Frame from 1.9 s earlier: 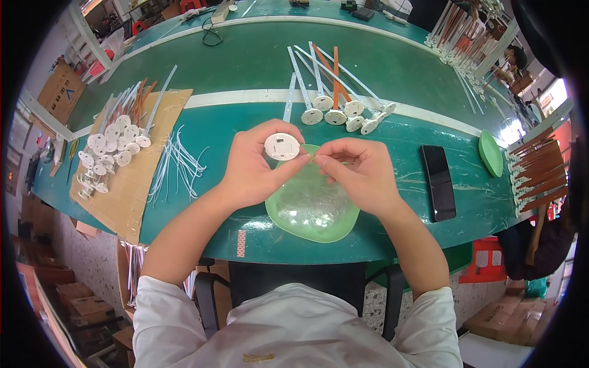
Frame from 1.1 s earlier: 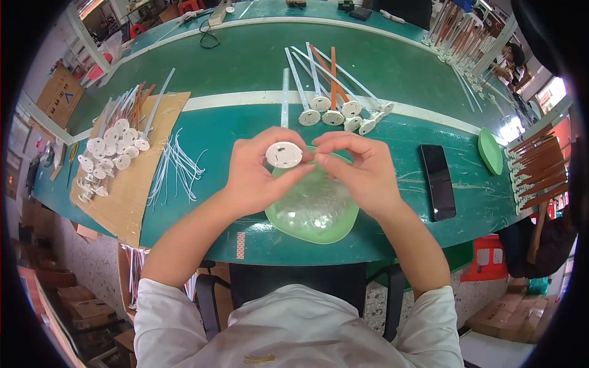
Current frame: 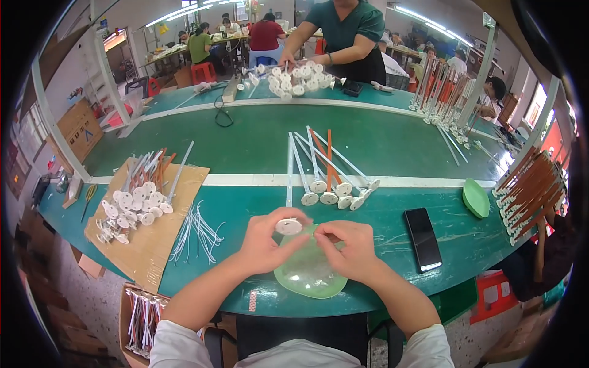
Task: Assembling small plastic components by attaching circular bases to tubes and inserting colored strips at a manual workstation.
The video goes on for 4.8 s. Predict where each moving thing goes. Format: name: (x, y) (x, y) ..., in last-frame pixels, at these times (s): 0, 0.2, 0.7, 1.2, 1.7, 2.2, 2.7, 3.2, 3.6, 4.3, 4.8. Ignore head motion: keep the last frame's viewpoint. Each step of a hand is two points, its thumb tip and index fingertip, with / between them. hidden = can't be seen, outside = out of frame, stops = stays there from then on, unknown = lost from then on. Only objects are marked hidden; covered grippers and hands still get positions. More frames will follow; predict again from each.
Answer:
white LED strip with round base: (289, 186) (263, 183) (245, 215) (243, 217) (228, 182) (129, 160) hidden hidden hidden hidden hidden
white LED strip with round base: (301, 169) (301, 169) (301, 169) (301, 169) (301, 169) (301, 169) (301, 169) (296, 172) (306, 187) (299, 185) (275, 185)
left hand: (302, 235)/(304, 216) (297, 229)/(305, 196) (301, 237)/(307, 209) (293, 241)/(299, 215) (277, 208)/(280, 197) (125, 172)/(125, 172) (226, 182)/(222, 168) (296, 203)/(301, 192) (301, 233)/(309, 223) (308, 234)/(314, 221) (293, 207)/(299, 202)
right hand: (318, 236)/(318, 233) (323, 227)/(325, 226) (321, 231)/(321, 230) (313, 241)/(309, 233) (309, 235)/(313, 225) (317, 233)/(317, 227) (312, 235)/(314, 232) (313, 226)/(316, 215) (312, 232)/(316, 222) (319, 227)/(316, 219) (309, 268)/(302, 249)

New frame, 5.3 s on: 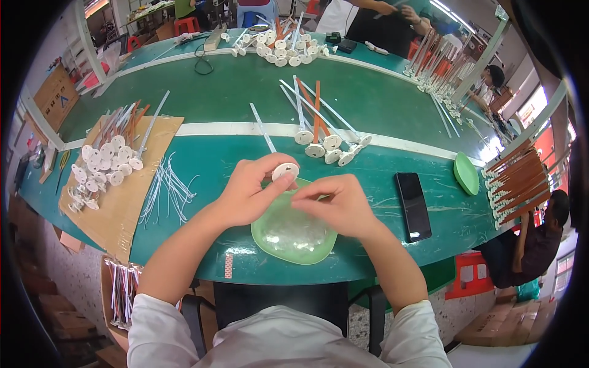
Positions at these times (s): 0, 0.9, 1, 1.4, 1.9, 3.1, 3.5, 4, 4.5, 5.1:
white LED strip with round base: (268, 139) (263, 133) (264, 135) (271, 144) (269, 138) (236, 153) (236, 161) (239, 166) (218, 135) (58, 122)
left hand: (291, 177)/(295, 168) (292, 180)/(288, 158) (293, 182)/(290, 159) (299, 193)/(296, 171) (292, 184)/(290, 167) (292, 193)/(305, 158) (292, 196)/(301, 158) (293, 201)/(302, 164) (288, 177)/(298, 144) (67, 133)/(65, 132)
right hand: (296, 206)/(294, 199) (316, 174)/(308, 161) (315, 173)/(308, 165) (305, 185)/(300, 181) (305, 188)/(303, 182) (313, 187)/(315, 181) (312, 189)/(313, 185) (315, 191)/(316, 188) (308, 186)/(309, 177) (300, 182)/(306, 175)

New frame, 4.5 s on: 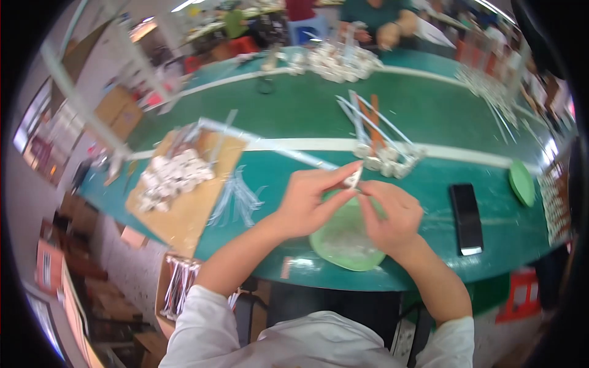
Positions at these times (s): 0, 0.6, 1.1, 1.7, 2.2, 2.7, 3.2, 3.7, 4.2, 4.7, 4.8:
white LED strip with round base: (283, 151) (126, 134) hidden hidden hidden hidden hidden hidden hidden hidden hidden
white LED strip with round base: (358, 124) (358, 124) (358, 124) (360, 124) (360, 135) (341, 150) (338, 150) (318, 147) (319, 152) (332, 158) (331, 159)
left hand: (347, 189)/(355, 158) (138, 144)/(135, 143) (154, 145)/(147, 152) (357, 161)/(364, 141) (353, 187)/(360, 173) (349, 210)/(370, 180) (355, 205)/(366, 184) (352, 190)/(355, 180) (354, 188)/(355, 179) (360, 200)/(361, 183) (360, 201)/(359, 183)
right hand: (365, 197)/(365, 189) (359, 193)/(366, 187) (355, 193)/(364, 186) (354, 199)/(361, 197) (365, 183)/(370, 168) (360, 202)/(358, 195) (361, 203)/(356, 192) (361, 241)/(354, 231) (356, 226)/(353, 215) (374, 189)/(372, 182) (368, 194)/(363, 186)

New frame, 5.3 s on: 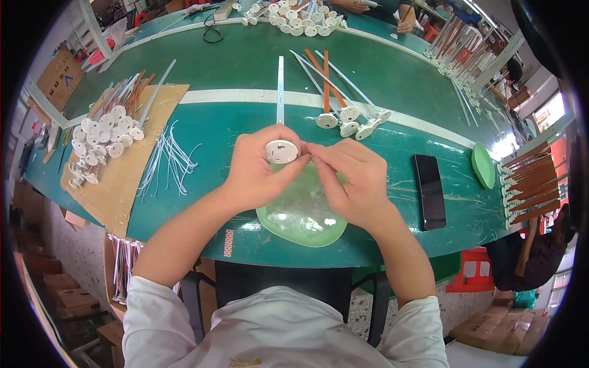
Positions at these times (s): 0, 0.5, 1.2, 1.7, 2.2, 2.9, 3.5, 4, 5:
white LED strip with round base: (281, 105) (280, 102) (252, 107) (237, 126) (247, 108) hidden hidden hidden hidden
orange LED strip with round base: (326, 88) (326, 88) (326, 88) (326, 88) (326, 88) (326, 88) (326, 88) (317, 99) (292, 109)
left hand: (305, 159)/(298, 153) (299, 156)/(297, 156) (304, 152)/(318, 112) (304, 153)/(318, 117) (297, 139)/(312, 127) (87, 116)/(83, 93) (301, 123)/(309, 100) (310, 138)/(322, 123) (308, 180)/(317, 156)
right hand: (321, 162)/(311, 147) (319, 156)/(317, 144) (327, 153)/(327, 150) (320, 159)/(322, 152) (314, 159)/(318, 149) (322, 151)/(328, 141) (319, 153)/(323, 148) (323, 144)/(329, 127) (313, 175)/(304, 161)

